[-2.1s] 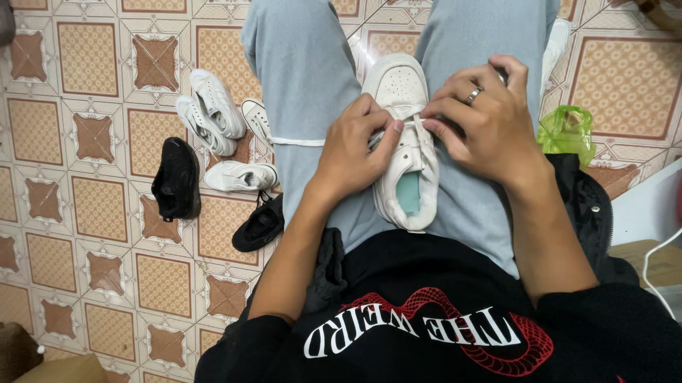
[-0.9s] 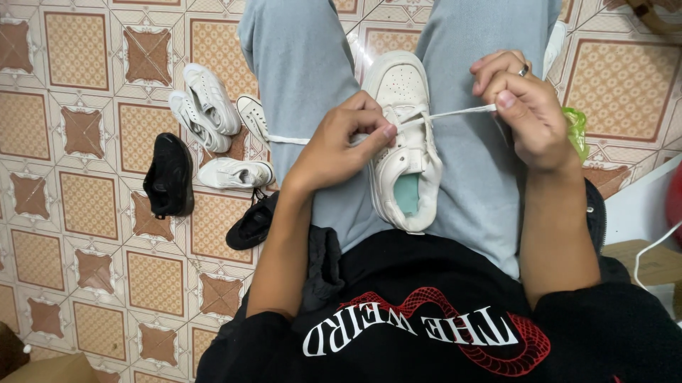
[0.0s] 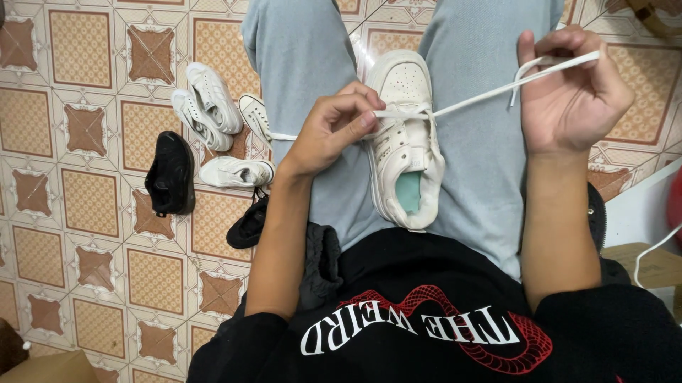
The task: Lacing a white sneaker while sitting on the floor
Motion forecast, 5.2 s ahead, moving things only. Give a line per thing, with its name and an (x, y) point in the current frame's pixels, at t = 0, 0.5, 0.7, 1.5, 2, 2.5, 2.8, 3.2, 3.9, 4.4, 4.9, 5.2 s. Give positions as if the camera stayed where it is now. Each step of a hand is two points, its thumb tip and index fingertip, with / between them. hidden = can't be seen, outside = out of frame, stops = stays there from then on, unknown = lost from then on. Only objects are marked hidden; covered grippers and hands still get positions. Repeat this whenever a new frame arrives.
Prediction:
white shoelace: (430, 115) (428, 114) (427, 114) (413, 113) (420, 112) (424, 111) stops
left hand: (374, 120)/(378, 129) (381, 123)/(382, 117) (374, 112)/(385, 115) (383, 116)/(389, 119) (388, 120)/(383, 124) (395, 114)/(388, 120) (398, 114)/(391, 120) (399, 119)/(391, 121) (397, 120)/(390, 117) (399, 117)/(391, 113) (399, 113)/(392, 109) (398, 111)/(393, 108)
right hand: (595, 46)/(584, 44) (589, 46)/(589, 37) (519, 91)/(529, 75) (427, 109)/(435, 109) (443, 105)/(446, 109) (462, 99)/(466, 107) (475, 95)/(475, 105) (482, 90)/(479, 103) (487, 90)/(486, 101) (501, 92)/(495, 100) stops

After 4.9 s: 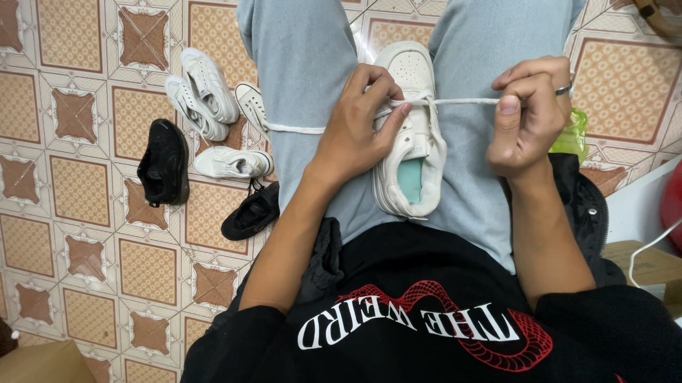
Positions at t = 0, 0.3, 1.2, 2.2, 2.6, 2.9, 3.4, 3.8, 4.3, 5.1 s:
left hand: (404, 108)/(397, 104) (403, 106)/(398, 103) (402, 105)/(398, 101) (402, 103)/(403, 94) (405, 105)/(402, 105) (410, 108)/(404, 109) (416, 112)/(403, 108) (416, 113)/(401, 112) (409, 111)/(406, 105) (390, 103)/(394, 91)
right hand: (506, 92)/(500, 101) (510, 91)/(503, 101) (542, 90)/(527, 96) (539, 92)/(523, 99) (537, 90)/(524, 95) stops

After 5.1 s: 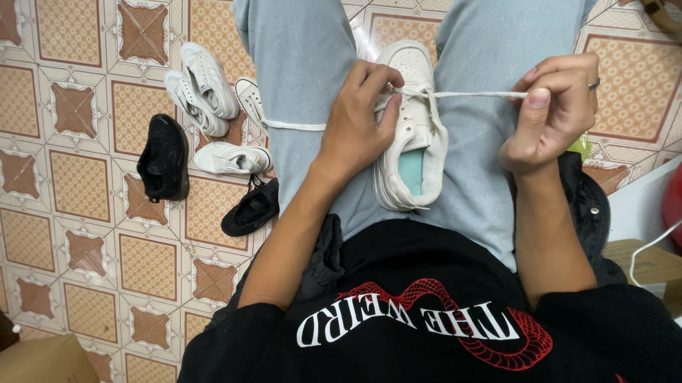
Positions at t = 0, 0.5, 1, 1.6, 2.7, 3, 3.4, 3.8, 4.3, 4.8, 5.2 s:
left hand: (393, 100)/(397, 88) (391, 101)/(396, 90) (391, 102)/(396, 91) (393, 100)/(396, 92) (417, 110)/(407, 98) (422, 118)/(409, 102) (415, 116)/(406, 83) (413, 116)/(407, 84) (412, 116)/(405, 90) (411, 117)/(407, 92) (412, 119)/(404, 97)
right hand: (541, 86)/(527, 94) (537, 84)/(524, 94) (532, 83)/(521, 95) (532, 83)/(521, 95) (540, 83)/(527, 92) (540, 82)/(526, 92) (535, 82)/(524, 94) (531, 83)/(521, 95) stops

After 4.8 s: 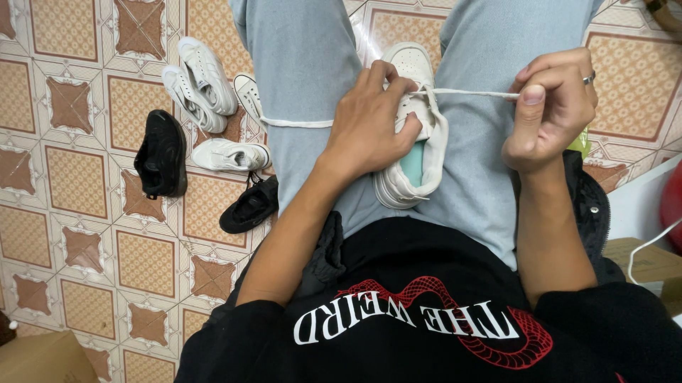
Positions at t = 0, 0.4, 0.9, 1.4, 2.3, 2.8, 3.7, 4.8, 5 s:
white shoelace: (432, 91) (430, 93) (430, 92) (431, 93) (431, 96) (430, 104) (423, 100) (411, 100) (409, 99)
left hand: (413, 115)/(408, 89) (414, 117)/(406, 94) (414, 115)/(405, 98) (415, 115)/(406, 97) (416, 116)/(405, 104) (413, 120)/(400, 119) (407, 101)/(395, 110) (407, 91)/(389, 101) (406, 90)/(385, 96)
right hand: (533, 81)/(523, 94) (531, 81)/(521, 93) (526, 79)/(518, 91) (527, 77)/(518, 90) (527, 78)/(519, 92) (529, 79)/(519, 92) (486, 83)/(490, 98) (422, 127)/(438, 127) (413, 139)/(429, 134)

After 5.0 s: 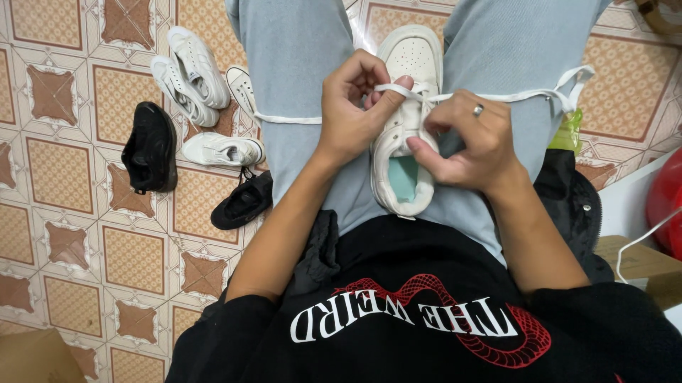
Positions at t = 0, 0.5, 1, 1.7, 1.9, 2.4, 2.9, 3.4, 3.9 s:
white shoelace: (411, 95) (402, 83) (399, 92) (390, 85) (390, 84) (392, 80) (384, 74) (384, 73) (378, 97)
left hand: (408, 86)/(386, 91) (366, 67)/(365, 58) (406, 93)/(375, 79) (360, 73)/(359, 65) (360, 72)/(362, 67) (381, 85)/(367, 81) (355, 71)/(344, 67) (357, 71)/(349, 69) (374, 82)/(354, 121)
right hand: (413, 136)/(430, 131) (425, 134)/(414, 127) (429, 130)/(422, 125) (430, 128)/(423, 122) (431, 128)/(424, 122) (430, 124)/(422, 118) (432, 125)/(423, 119) (431, 123)/(423, 119) (431, 115)/(423, 123)

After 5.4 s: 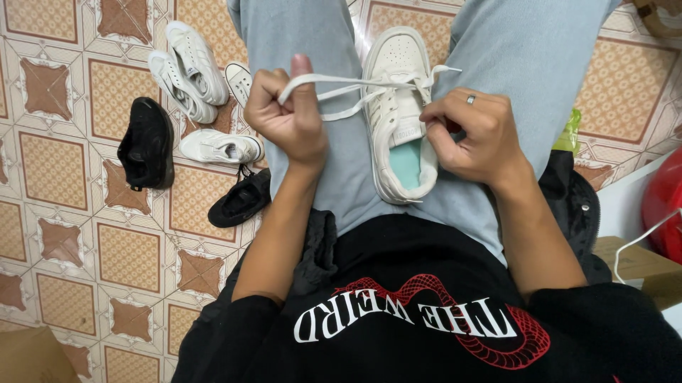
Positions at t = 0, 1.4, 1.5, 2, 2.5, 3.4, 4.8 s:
white shoelace: (336, 83) (296, 98) (296, 98) (356, 106) (370, 129) (391, 99) (380, 108)
left hand: (298, 62)/(295, 104) (181, 77)/(234, 104) (180, 78)/(232, 100) (370, 74)/(366, 72) (357, 166)/(416, 112) (414, 114)/(401, 66) (400, 104)/(394, 94)

